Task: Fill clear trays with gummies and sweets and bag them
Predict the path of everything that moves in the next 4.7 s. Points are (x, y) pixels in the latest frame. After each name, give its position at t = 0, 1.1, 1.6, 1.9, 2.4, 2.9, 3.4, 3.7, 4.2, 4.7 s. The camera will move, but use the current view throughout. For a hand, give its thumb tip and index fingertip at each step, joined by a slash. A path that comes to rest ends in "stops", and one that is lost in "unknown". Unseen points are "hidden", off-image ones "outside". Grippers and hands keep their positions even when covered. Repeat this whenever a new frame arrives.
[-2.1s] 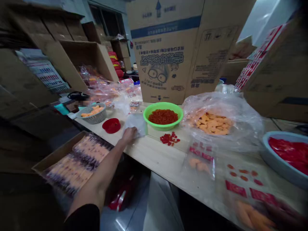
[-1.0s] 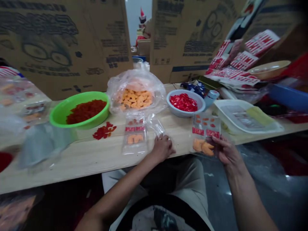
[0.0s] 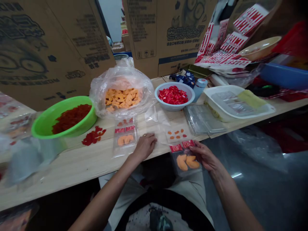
filled clear sweets tray: (182, 150) (187, 148) (184, 148) (187, 144) (178, 134) (176, 174) (173, 163) (182, 168) (178, 171) (174, 152)
clear plastic bag: (154, 125) (157, 131) (154, 130) (156, 125) (157, 133) (157, 133) (157, 134) (156, 129) (158, 130) (156, 128)
left hand: (153, 142)/(156, 142) (147, 137)/(150, 134) (148, 134)/(144, 137) (146, 121)/(142, 122) (149, 129)/(153, 126) unknown
right hand: (189, 148)/(189, 145) (194, 147)/(194, 143) (192, 146)/(192, 143) (193, 145)/(192, 139) (184, 136)/(186, 132) (184, 165)/(175, 158) (181, 160)/(176, 158) (190, 163)/(182, 156) (185, 165)/(179, 163) (180, 150)/(177, 146)

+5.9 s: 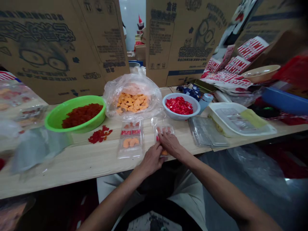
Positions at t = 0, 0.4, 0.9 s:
clear plastic bag: (163, 131) (163, 130) (167, 137)
left hand: (165, 158)/(165, 151) (157, 150)/(159, 147) (164, 159)/(168, 153)
right hand: (163, 138)/(161, 135) (166, 156)/(157, 150) (173, 160)/(167, 158)

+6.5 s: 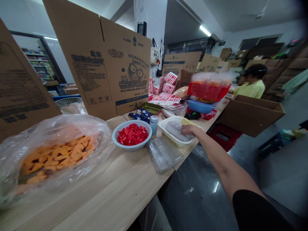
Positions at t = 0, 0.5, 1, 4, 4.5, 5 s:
stack of empty clear trays: hidden (179, 125) (145, 129) (115, 230) hidden hidden

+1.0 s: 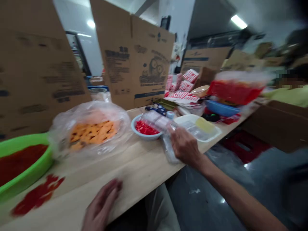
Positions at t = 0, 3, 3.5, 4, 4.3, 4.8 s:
stack of empty clear trays: (160, 122) (127, 199) hidden hidden hidden (190, 130)
clear compartment tray: hidden hidden (56, 228) (77, 214) (85, 208) (86, 206)
clear compartment tray: hidden hidden (95, 204) (95, 204) (103, 194) (114, 186)
left hand: (117, 186)/(119, 179) (94, 201)/(99, 205) outside (116, 228)/(110, 197) (125, 215)/(119, 195) (117, 211)/(117, 192)

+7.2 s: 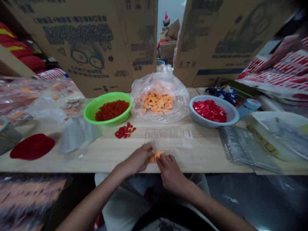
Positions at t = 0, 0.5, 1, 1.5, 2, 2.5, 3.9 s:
orange mango gummies: hidden hidden hidden (168, 126) (185, 151) (179, 151) (186, 154)
orange mango gummies: hidden hidden hidden (192, 128) (194, 154) (188, 151) (194, 153)
left hand: (150, 158)/(154, 161) (146, 116)/(148, 116) unknown
right hand: (163, 172)/(156, 159) (170, 117)/(163, 114) (166, 110)/(165, 109) (193, 131)/(190, 127) (193, 159)/(190, 154) (192, 166)/(183, 153) unknown

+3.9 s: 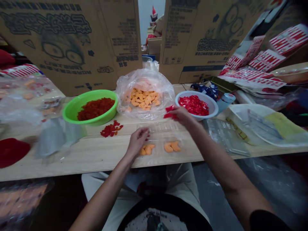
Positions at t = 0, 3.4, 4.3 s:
left hand: (148, 132)/(148, 129) (173, 124)/(173, 124) (159, 153)/(159, 139)

